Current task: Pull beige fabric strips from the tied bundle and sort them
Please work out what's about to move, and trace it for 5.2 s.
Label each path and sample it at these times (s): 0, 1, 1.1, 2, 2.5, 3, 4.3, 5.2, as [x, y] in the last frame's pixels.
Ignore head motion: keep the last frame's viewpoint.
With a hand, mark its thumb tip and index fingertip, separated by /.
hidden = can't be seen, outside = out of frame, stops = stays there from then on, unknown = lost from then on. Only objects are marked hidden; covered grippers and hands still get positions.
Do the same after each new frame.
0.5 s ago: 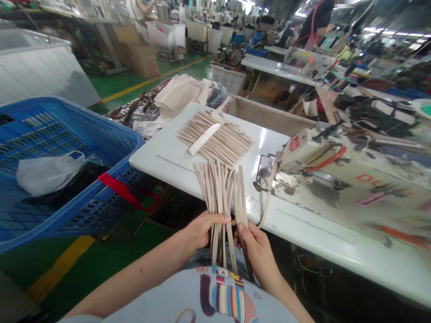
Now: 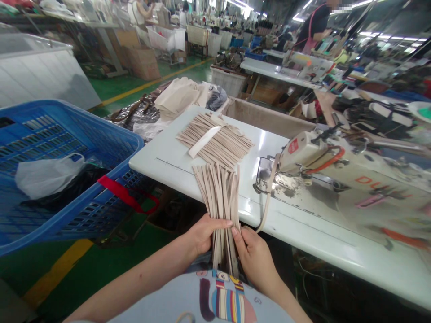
bunch of beige fabric strips: [221, 210] [192, 209] [187, 207] [187, 193] [175, 199] [182, 198] [182, 200] [196, 200]
left hand: [233, 224]/[233, 219] [195, 238]/[204, 215] [191, 235]/[198, 217] [197, 188]/[197, 176] [186, 196]/[186, 190] [190, 193]/[189, 184] [192, 201]/[194, 187] [208, 206]/[207, 200]
right hand: [234, 229]/[231, 240] [224, 175]/[230, 170] [224, 176]/[229, 169] [216, 182]/[214, 181] [213, 172]/[215, 167] [217, 172]/[217, 172] [227, 166]/[226, 171] [209, 214]/[214, 212]

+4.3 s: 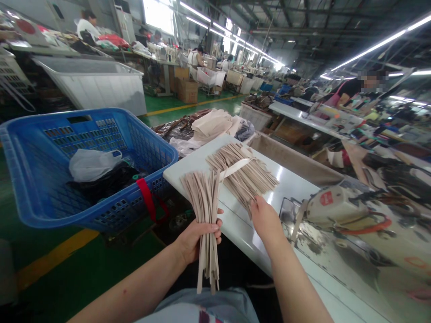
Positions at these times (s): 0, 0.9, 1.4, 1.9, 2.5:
bunch of beige fabric strips: [207, 224] [217, 228] stops
left hand: [218, 228]/[219, 213] [230, 238]/[227, 230] [230, 238]/[228, 234] [232, 240]/[230, 240] [229, 241]/[228, 241]
right hand: [253, 201]/[250, 204] [229, 247]/[233, 247] [237, 243]/[234, 247] [240, 239]/[234, 250] [232, 240]/[226, 245]

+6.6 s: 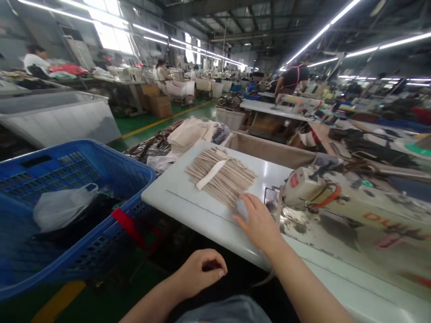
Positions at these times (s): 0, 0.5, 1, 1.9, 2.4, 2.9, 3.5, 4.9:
bunch of beige fabric strips: hidden hidden [215, 182] [232, 232] [231, 229] [230, 228] [229, 238] [231, 245]
left hand: [224, 273]/[225, 272] [215, 276]/[216, 276] [222, 271]/[223, 272] [229, 267]/[234, 273] [243, 322]/[244, 322] [239, 312]/[237, 300] [224, 261]/[227, 254] [221, 248]/[220, 249]
right hand: [238, 213]/[240, 196] [217, 199]/[222, 192] [222, 202]/[224, 193] [227, 243]/[226, 242] [224, 238]/[225, 236] [222, 238]/[224, 235] [223, 252]/[225, 246] [232, 259]/[232, 257]

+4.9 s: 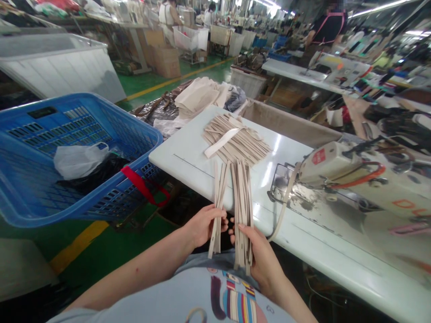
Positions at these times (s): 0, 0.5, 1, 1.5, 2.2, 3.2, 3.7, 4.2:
left hand: [228, 213]/[225, 214] [239, 220]/[235, 219] [238, 220]/[235, 221] [233, 218]/[232, 219] [237, 222]/[233, 220] stops

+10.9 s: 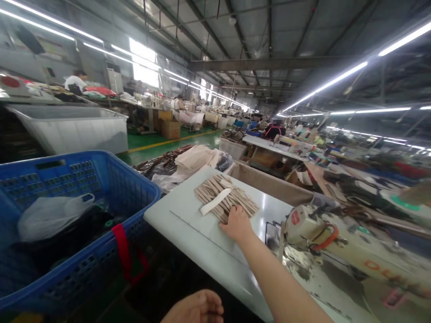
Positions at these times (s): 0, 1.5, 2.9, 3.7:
bunch of beige fabric strips: [226, 203] [247, 294] [241, 300] [240, 298]
left hand: [207, 296]/[216, 303] [238, 292]/[240, 292] [232, 299]/[234, 300] [242, 316]/[241, 304]
right hand: [224, 222]/[231, 210] [243, 302]/[238, 300] outside/[234, 313] outside/[236, 312]

